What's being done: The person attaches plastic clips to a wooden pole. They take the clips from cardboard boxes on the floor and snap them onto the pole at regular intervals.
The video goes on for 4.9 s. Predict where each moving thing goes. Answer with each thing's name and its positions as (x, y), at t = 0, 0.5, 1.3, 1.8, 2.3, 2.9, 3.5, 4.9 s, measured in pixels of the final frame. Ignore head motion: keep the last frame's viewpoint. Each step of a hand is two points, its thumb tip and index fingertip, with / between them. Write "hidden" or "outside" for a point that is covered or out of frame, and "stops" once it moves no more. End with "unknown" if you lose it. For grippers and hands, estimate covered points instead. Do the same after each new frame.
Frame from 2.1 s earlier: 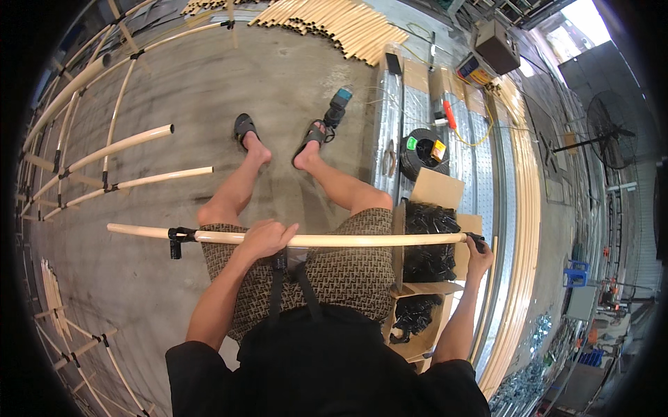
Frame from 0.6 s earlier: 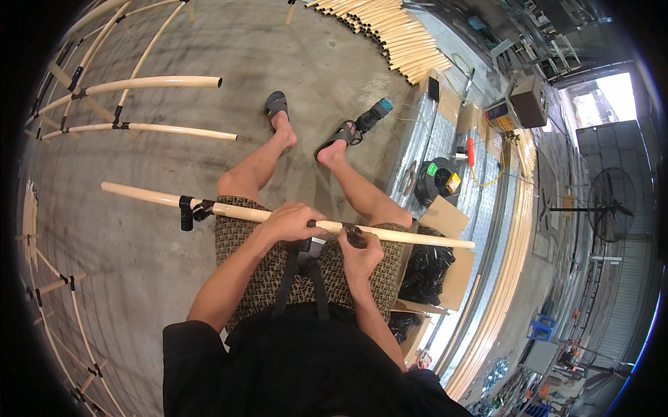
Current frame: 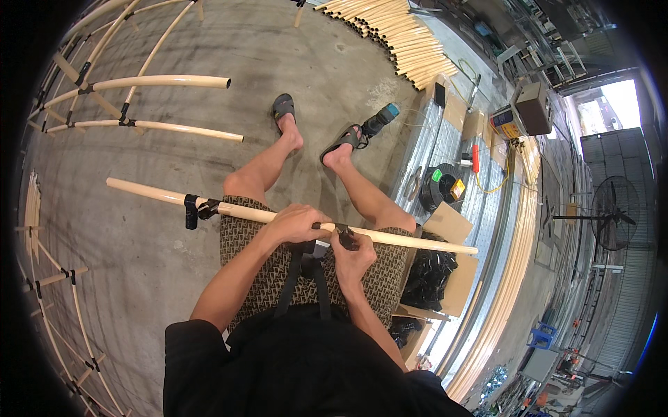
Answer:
left hand: (328, 237)/(327, 225) (327, 237)/(329, 225) (327, 237)/(329, 228) (325, 238)/(327, 229) (325, 237)/(328, 228) (329, 236)/(327, 228) (324, 236)/(328, 220) (333, 251)/(338, 246)
right hand: (336, 232)/(350, 235) (335, 234)/(350, 235) (334, 235)/(349, 232) (333, 239)/(346, 225) (336, 248)/(340, 225) (338, 248)/(341, 227) (339, 250)/(342, 227) (340, 242)/(343, 238)

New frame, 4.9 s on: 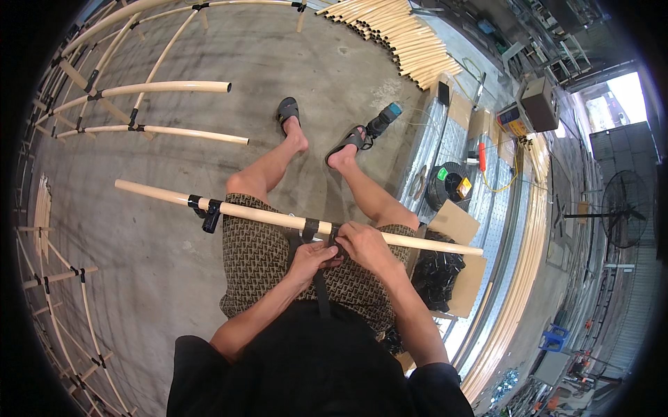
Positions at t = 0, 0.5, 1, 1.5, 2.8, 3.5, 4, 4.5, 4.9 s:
long wooden pole: (301, 223) (299, 223) (299, 222) (287, 220) (318, 226) (339, 228) (337, 226) (346, 228) (351, 226)
black plastic clip: (335, 238) (335, 237) (336, 236) (336, 237) (333, 245) (325, 241) (321, 242) (318, 243) (314, 236)
black plastic clip: (310, 229) (311, 229) (311, 229) (313, 228) (308, 228) (305, 226) (295, 222) stops
left hand: (335, 248)/(340, 244) (336, 248)/(341, 245) (335, 248)/(339, 244) (338, 249)/(342, 244) (331, 248)/(336, 245) (323, 244)/(327, 240) (308, 240)/(313, 238) (316, 238)/(320, 237) (296, 245)/(295, 240)
right hand: (341, 240)/(344, 235) (338, 238)/(346, 234) (337, 241)/(346, 236) (343, 240)/(345, 235) (336, 240)/(335, 234) (327, 238)/(328, 233) (313, 233)/(318, 229) (416, 281)/(417, 280) (388, 276)/(395, 275)

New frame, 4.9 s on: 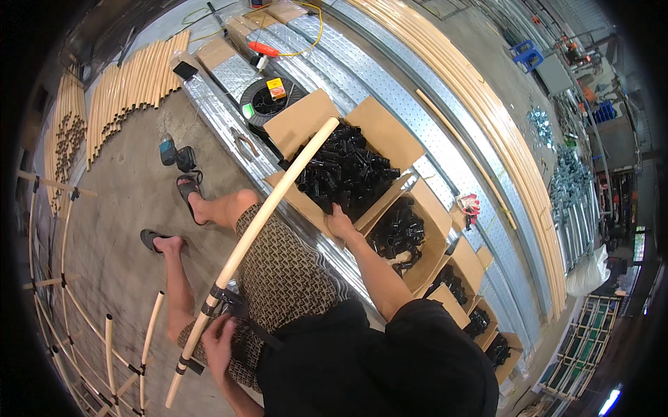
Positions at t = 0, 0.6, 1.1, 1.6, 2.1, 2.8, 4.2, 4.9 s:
long wooden pole: (236, 256) (236, 255) (225, 242) (220, 223) (211, 247) (228, 270) (220, 288) (215, 301)
black plastic clip: (230, 298) (227, 293) (211, 292) (202, 288) (204, 292) (229, 284) (240, 277) (229, 283)
black plastic clip: (209, 310) (207, 304) hidden hidden hidden (208, 297) (216, 287) hidden
left hand: (228, 321)/(228, 315) (193, 290)/(200, 301) (180, 293)/(181, 299) (176, 290)/(177, 294) (179, 294)/(172, 298) (194, 298)/(200, 303) (201, 287)/(206, 293) (235, 285)/(218, 282)
right hand: (327, 215)/(334, 203) (330, 226)/(334, 215) (337, 242)/(339, 231) (435, 283)/(436, 283) (423, 273)/(430, 269) (430, 271)/(436, 268) (417, 246)/(421, 242) (345, 184)/(347, 171)

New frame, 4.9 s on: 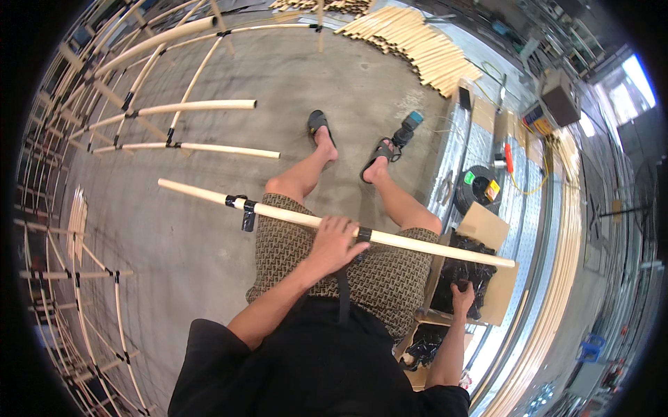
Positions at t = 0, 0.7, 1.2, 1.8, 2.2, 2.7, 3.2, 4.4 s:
black plastic clip: (363, 237) (348, 217) (332, 222) (325, 221) (330, 220) (333, 216) stops
black plastic clip: (461, 281) (486, 293) (443, 243) (444, 236) (445, 240) (444, 248) (376, 238) (340, 217)
left hand: (366, 244)/(357, 224) (340, 218)/(335, 220) (322, 222)/(318, 229) (322, 210)/(317, 213) (315, 207)/(316, 218) (306, 225)/(311, 201) (304, 224)/(317, 198) (323, 217)/(324, 214)
right hand: (453, 284)/(462, 281) (485, 285)/(485, 282) (438, 235)/(447, 231) (441, 227)/(444, 223) (448, 237)/(452, 231) (455, 242)/(452, 238) (391, 225)/(382, 224) (335, 227)/(343, 205)

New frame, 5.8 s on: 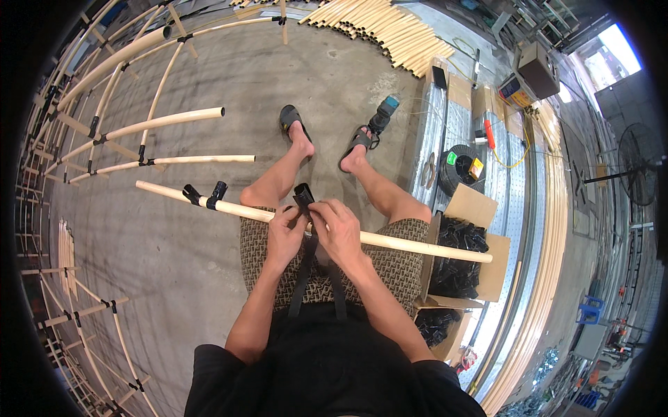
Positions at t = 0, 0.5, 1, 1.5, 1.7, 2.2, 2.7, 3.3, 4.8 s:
black plastic clip: (304, 198) (305, 198) (309, 196) (306, 197) (306, 197) (313, 202) (321, 211) stops
black plastic clip: (316, 217) (321, 215) (322, 215) (320, 214) (320, 216) (318, 207) (322, 231) (319, 238) (321, 228)
right hand: (312, 213)/(316, 207) (312, 213)/(319, 205) (315, 214)/(323, 204) (316, 212)/(321, 203) (309, 214)/(318, 202) (305, 210)/(313, 194) (335, 243)/(316, 223) (332, 250)/(320, 228) (318, 242)/(329, 217)

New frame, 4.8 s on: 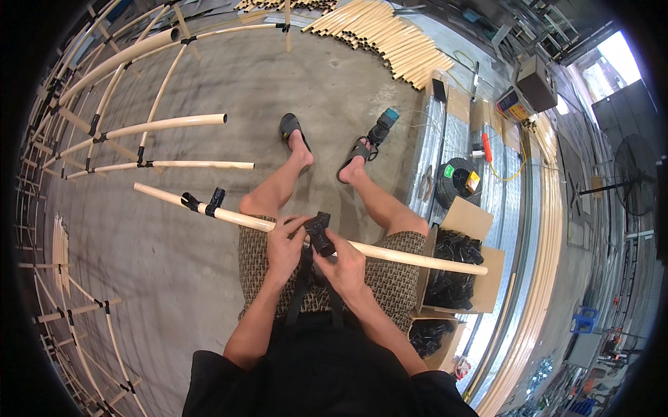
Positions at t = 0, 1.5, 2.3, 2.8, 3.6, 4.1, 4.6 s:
long wooden pole: (313, 239) (317, 240) (308, 233) (329, 241) (328, 241) (317, 238) (326, 239)
black plastic clip: (320, 239) (326, 231) (475, 270) (494, 280) (489, 272) (489, 265) (484, 261)
left hand: (305, 227)/(308, 217) (305, 225)/(305, 215) (293, 216)/(291, 209) (287, 232)/(281, 207) (293, 237)/(292, 216) stops
right hand: (317, 252)/(329, 229) (317, 236)/(329, 220) (469, 265)/(472, 262) (492, 276)/(494, 281) (482, 269)/(487, 271) (483, 264)/(489, 266) (479, 259)/(483, 260)

